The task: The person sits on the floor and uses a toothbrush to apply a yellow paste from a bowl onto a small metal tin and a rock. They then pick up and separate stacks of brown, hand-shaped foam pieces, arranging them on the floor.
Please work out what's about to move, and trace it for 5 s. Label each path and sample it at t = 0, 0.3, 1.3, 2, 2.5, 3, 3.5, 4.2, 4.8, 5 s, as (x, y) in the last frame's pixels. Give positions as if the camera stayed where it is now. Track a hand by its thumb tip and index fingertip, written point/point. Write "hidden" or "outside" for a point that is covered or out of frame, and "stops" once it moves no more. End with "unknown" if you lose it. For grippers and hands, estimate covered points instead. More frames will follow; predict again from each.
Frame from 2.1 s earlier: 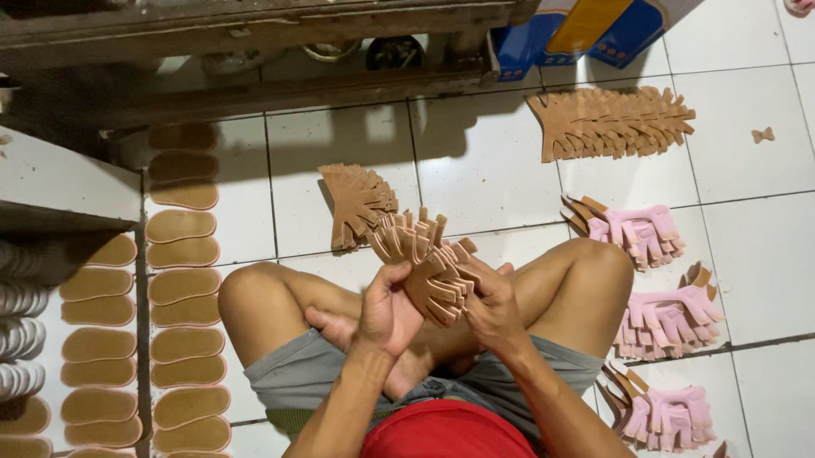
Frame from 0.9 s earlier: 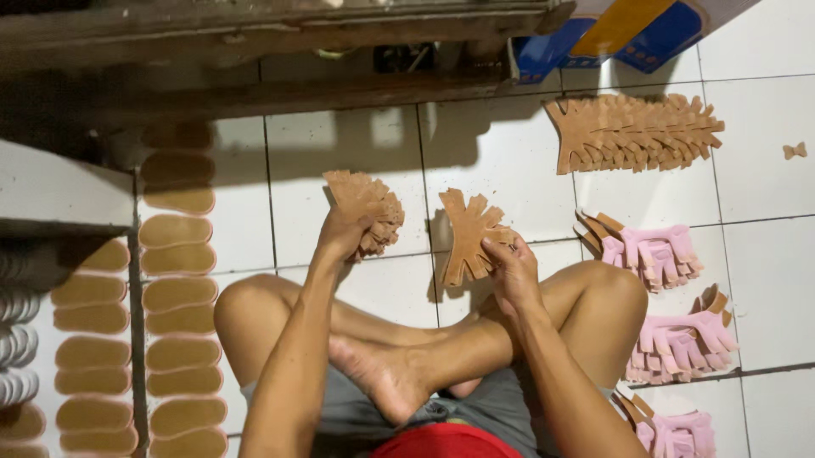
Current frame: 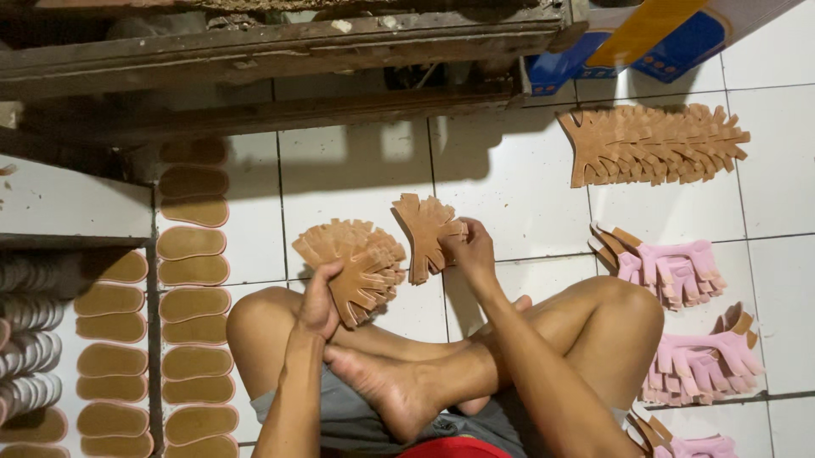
stack of brown foam cutouts: (353, 265) (407, 264) (432, 234) (422, 245) (444, 239) (317, 231) (324, 227) stops
fanned bunch of brown foam cutouts: (630, 145) (630, 145) (630, 145) (630, 147) (623, 147) (567, 163) (497, 233) (494, 255) (494, 262) (489, 268)
left hand: (338, 261)/(362, 253) (405, 266)/(414, 253) (427, 235)/(406, 216) (408, 233)/(360, 224) (458, 237)/(444, 224) (311, 223)/(297, 219) (460, 241)/(466, 231) (451, 277)/(456, 274) (463, 281)/(451, 268) (458, 286)/(450, 274)
right hand: (442, 236)/(453, 222) (461, 257)/(448, 243) (502, 208)/(531, 183) (615, 149)/(694, 148) (642, 145)/(658, 143) (591, 157)/(581, 151) (529, 241)/(518, 225) (504, 277)/(514, 252) (504, 289)/(510, 266) (507, 284)/(512, 266)

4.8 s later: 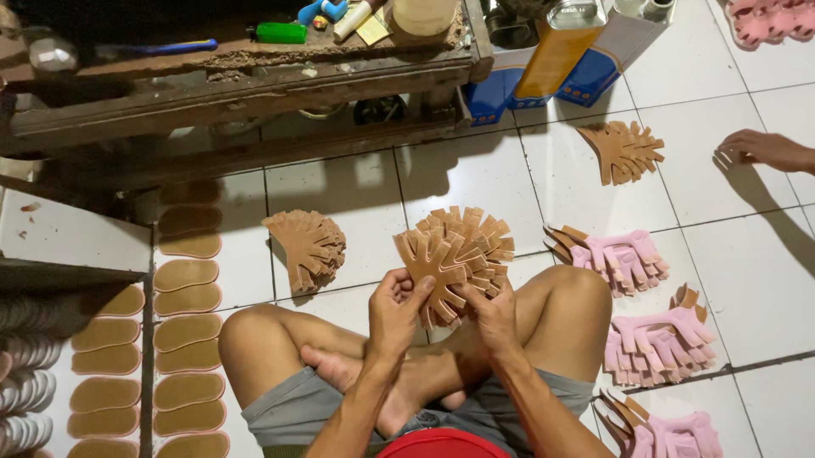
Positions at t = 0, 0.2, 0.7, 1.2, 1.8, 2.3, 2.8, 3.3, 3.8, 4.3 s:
fanned bunch of brown foam cutouts: (455, 261) (450, 265) (455, 260) (446, 262) (444, 272) (439, 274) (439, 271) (448, 267) (442, 269) (438, 270)
left hand: (429, 279)/(419, 270) (424, 283)/(417, 275) (376, 280)/(392, 250) (407, 278)/(413, 267) (392, 281)/(394, 269) (392, 279)/(405, 264) (399, 279)/(408, 259) (389, 279)/(397, 261) (408, 279)/(420, 264) (402, 277)/(391, 253)
right hand: (465, 283)/(469, 264) (466, 277)/(470, 263) (471, 271)/(477, 261) (453, 292)/(461, 271) (482, 283)/(477, 284) (463, 291)/(468, 275) (459, 298)/(470, 278) (481, 289)/(485, 275) (465, 301)/(471, 283) (462, 309)/(463, 284)

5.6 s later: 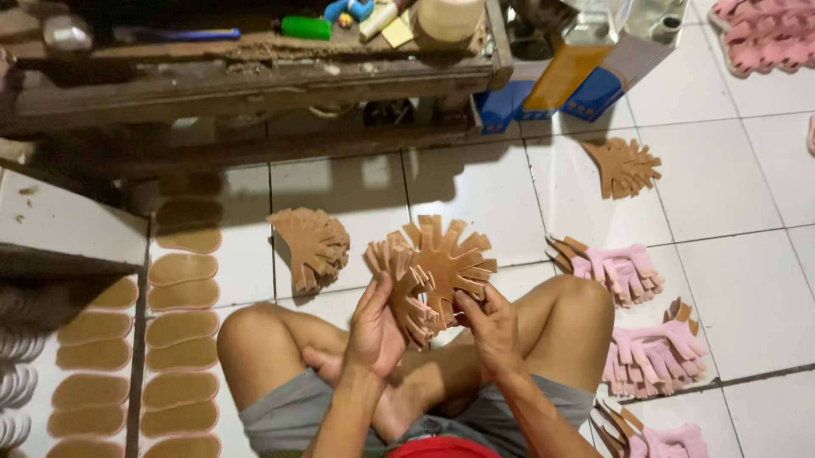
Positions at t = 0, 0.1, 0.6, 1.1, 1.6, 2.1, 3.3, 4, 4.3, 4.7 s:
fanned bunch of brown foam cutouts: (430, 274) (429, 271) (426, 220) (446, 210) (431, 226) (425, 268) (438, 280) (434, 302) (443, 319) (443, 329)
left hand: (384, 274)/(404, 256) (381, 273)/(396, 253) (381, 230)/(390, 193) (413, 227)/(421, 190) (418, 242)/(414, 207) (402, 282)/(401, 254) (420, 284)/(424, 256) (412, 295)/(429, 278) (416, 315)/(437, 283) (419, 313)/(441, 289)
right hand: (460, 295)/(455, 284) (463, 291)/(459, 279) (468, 248)/(461, 226) (489, 249)/(482, 222) (470, 271)/(460, 251) (475, 299)/(457, 286) (487, 295)/(473, 276) (502, 302)/(473, 280) (483, 331)/(467, 299) (479, 345)/(465, 317)

